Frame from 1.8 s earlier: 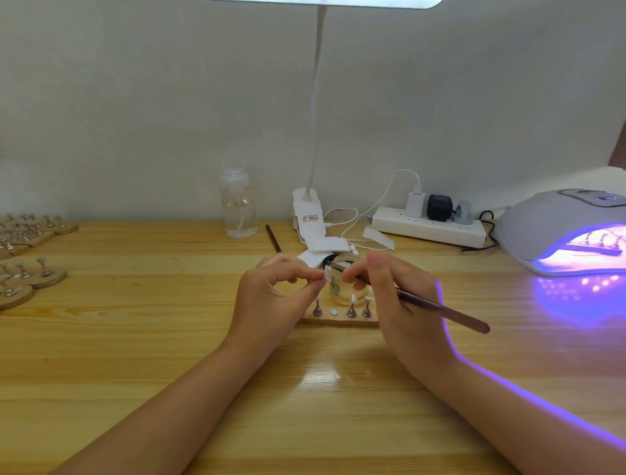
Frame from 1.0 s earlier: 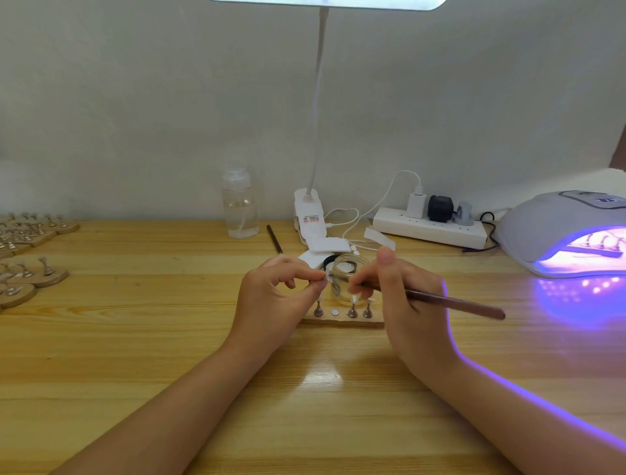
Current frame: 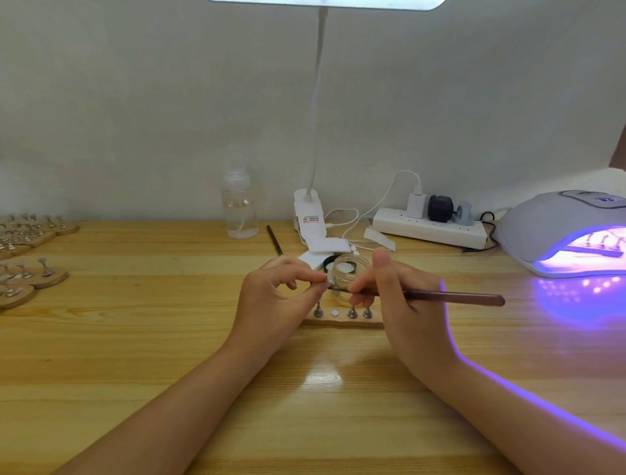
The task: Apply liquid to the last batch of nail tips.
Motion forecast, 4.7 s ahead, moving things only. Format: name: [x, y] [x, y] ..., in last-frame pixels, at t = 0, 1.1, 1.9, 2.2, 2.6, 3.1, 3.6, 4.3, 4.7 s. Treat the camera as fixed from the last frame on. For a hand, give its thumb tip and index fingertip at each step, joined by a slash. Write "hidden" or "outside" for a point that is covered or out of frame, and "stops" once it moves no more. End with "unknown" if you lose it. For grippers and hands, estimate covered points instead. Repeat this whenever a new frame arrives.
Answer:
brown-handled nail brush: [418, 295] [419, 292] [420, 285] [419, 287] [423, 291] [430, 293] [427, 292] [419, 289] [380, 303]
right hand: [377, 252]/[346, 280] [377, 245]/[349, 285] [386, 238]/[354, 269] [381, 242]/[352, 274] [379, 247]/[351, 287] [399, 248]/[358, 275] [389, 249]/[354, 282] [394, 250]/[362, 264] [329, 295]/[340, 264]

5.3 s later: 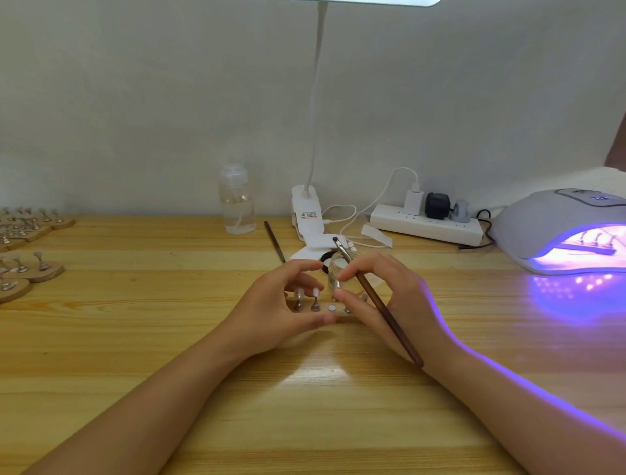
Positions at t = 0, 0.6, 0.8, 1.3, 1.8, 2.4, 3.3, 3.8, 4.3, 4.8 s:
brown-handled nail brush: [379, 303] [372, 311] [378, 308] [379, 309] [377, 307] [381, 298] [364, 233] [409, 213] [437, 226] [408, 277]
nail tip on metal stand: [335, 284] [333, 302] [326, 299] stops
nail tip on metal stand: [347, 309] [347, 309] [347, 309] [338, 298] [337, 286] [321, 279] [310, 266] [316, 266] stops
left hand: [340, 318]/[332, 261] [331, 317]/[332, 272] [326, 314]/[328, 270] [323, 312]/[328, 272] [339, 310]/[337, 269] [327, 289]/[332, 276] [320, 280]/[322, 271] [319, 282]/[323, 274] [317, 280]/[324, 274] [313, 281]/[323, 270]
right hand: [333, 291]/[339, 275] [329, 302]/[332, 284] [336, 301]/[342, 280] [342, 299]/[344, 280] [337, 291]/[341, 273] [340, 270]/[341, 255] [324, 229]/[353, 239] [379, 191]/[394, 218] [426, 188]/[404, 216] [371, 230]/[344, 251]

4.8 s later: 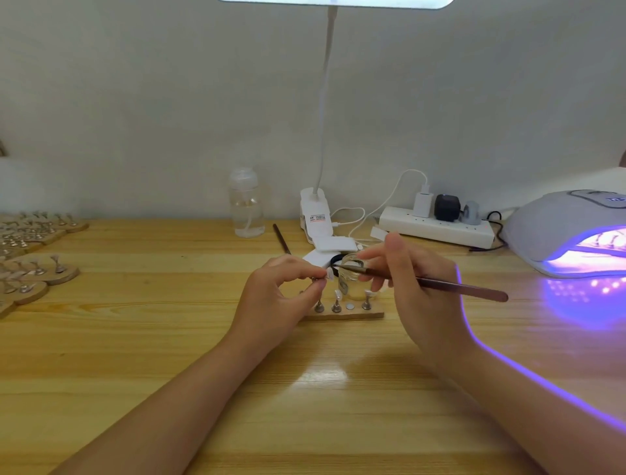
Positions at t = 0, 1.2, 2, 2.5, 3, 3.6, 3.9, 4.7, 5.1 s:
brown-handled nail brush: [422, 281] [423, 291] [423, 287] [420, 286] [425, 290] [414, 301] [409, 301] [426, 298] [402, 308]
right hand: [383, 233]/[356, 254] [382, 244]/[350, 275] [379, 237]/[354, 276] [375, 234]/[352, 277] [394, 239]/[360, 268] [383, 251]/[346, 277] [377, 253]/[343, 278] [395, 245]/[361, 251] [365, 264]/[345, 286]

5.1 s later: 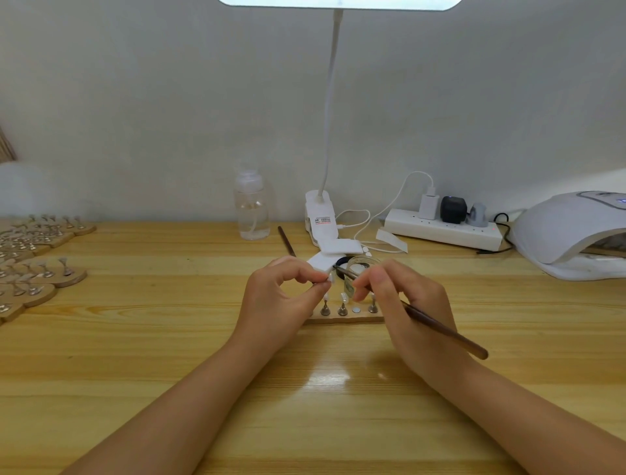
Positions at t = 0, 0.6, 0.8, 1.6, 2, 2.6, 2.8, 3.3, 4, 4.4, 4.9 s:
brown-handled nail brush: [411, 311] [417, 310] [425, 309] [424, 307] [418, 307] [418, 308] [416, 307] [418, 310] [412, 309] [420, 310] [412, 307]
left hand: [330, 284]/[332, 280] [332, 286]/[335, 281] [332, 285]/[334, 281] [331, 286]/[333, 279] [332, 284]/[333, 281] [330, 286]/[332, 279] [330, 285]/[333, 279] [329, 280]/[336, 269] [329, 282]/[340, 266] [330, 283]/[343, 269] [332, 285]/[342, 271]
right hand: [372, 267]/[352, 289] [385, 264]/[354, 296] [390, 262]/[355, 295] [382, 257]/[357, 296] [382, 261]/[352, 300] [374, 261]/[351, 302] [375, 259]/[350, 298] [387, 264]/[354, 291] [376, 264]/[351, 289] [384, 266]/[354, 297] [378, 262]/[352, 287]

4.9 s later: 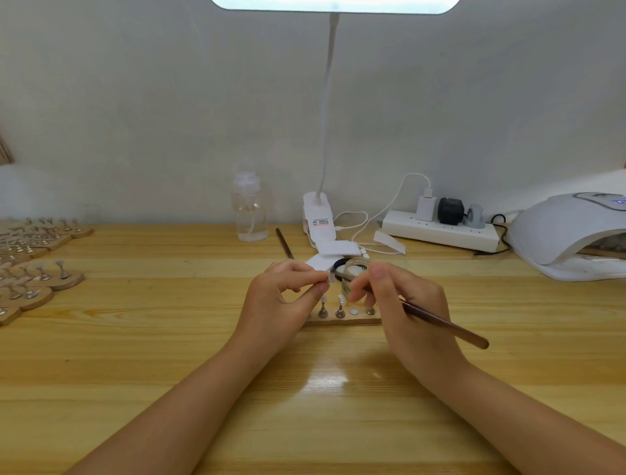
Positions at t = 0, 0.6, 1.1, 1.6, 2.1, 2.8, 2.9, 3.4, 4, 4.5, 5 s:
brown-handled nail brush: [409, 309] [411, 307] [413, 311] [421, 310] [415, 311] [423, 309] [416, 306] [419, 300] [415, 301] [381, 313] [399, 303]
nail tip on metal stand: [331, 278] [331, 281] [333, 282] [332, 282] [332, 281] [331, 280] [330, 281] [329, 282] [330, 279] [339, 289] [356, 277]
left hand: [329, 287]/[339, 273] [332, 289]/[339, 274] [332, 290]/[341, 276] [334, 290]/[340, 276] [331, 288]/[340, 275] [332, 288]/[338, 274] [332, 289]/[339, 275] [330, 290]/[336, 278] [333, 289]/[338, 276] [338, 297]/[347, 278] [354, 312]/[344, 263]
right hand: [374, 264]/[349, 289] [380, 263]/[351, 297] [378, 264]/[350, 297] [385, 264]/[355, 304] [379, 265]/[352, 304] [388, 261]/[353, 294] [383, 261]/[351, 298] [387, 253]/[353, 288] [360, 263]/[352, 276] [335, 298]/[337, 275] [349, 285]/[355, 267]

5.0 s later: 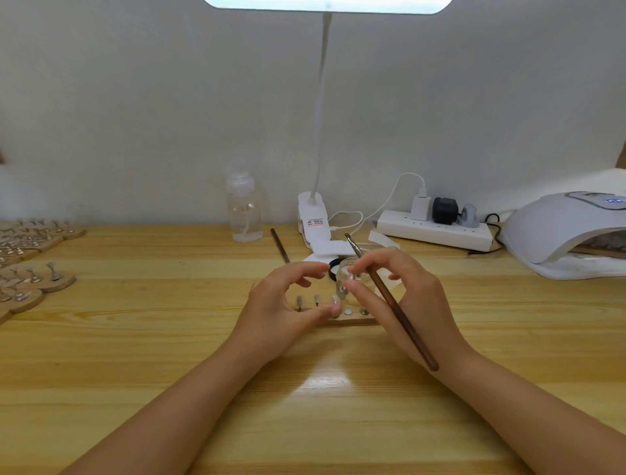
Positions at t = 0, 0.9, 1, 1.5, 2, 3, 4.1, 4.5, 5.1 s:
brown-handled nail brush: [392, 303] [388, 319] [388, 320] [396, 323] [392, 327] [383, 322] [401, 227] [379, 238] [426, 226]
nail tip on metal stand: [349, 277] [349, 302] [349, 302] stops
nail tip on metal stand: [364, 310] [364, 310] [364, 310] [364, 310] [364, 306] [345, 294] [329, 277] stops
left hand: [347, 313]/[337, 263] [337, 320]/[333, 283] [337, 320]/[333, 283] [331, 319]/[329, 284] [333, 317]/[328, 283] [344, 305]/[346, 295] [329, 288]/[336, 281] stops
right hand: [342, 285]/[348, 267] [344, 309]/[346, 291] [344, 310]/[346, 291] [357, 309]/[359, 293] [358, 306]/[358, 295] [339, 299]/[342, 284] [358, 219]/[379, 239] [337, 234]/[368, 249] [394, 204]/[407, 238]

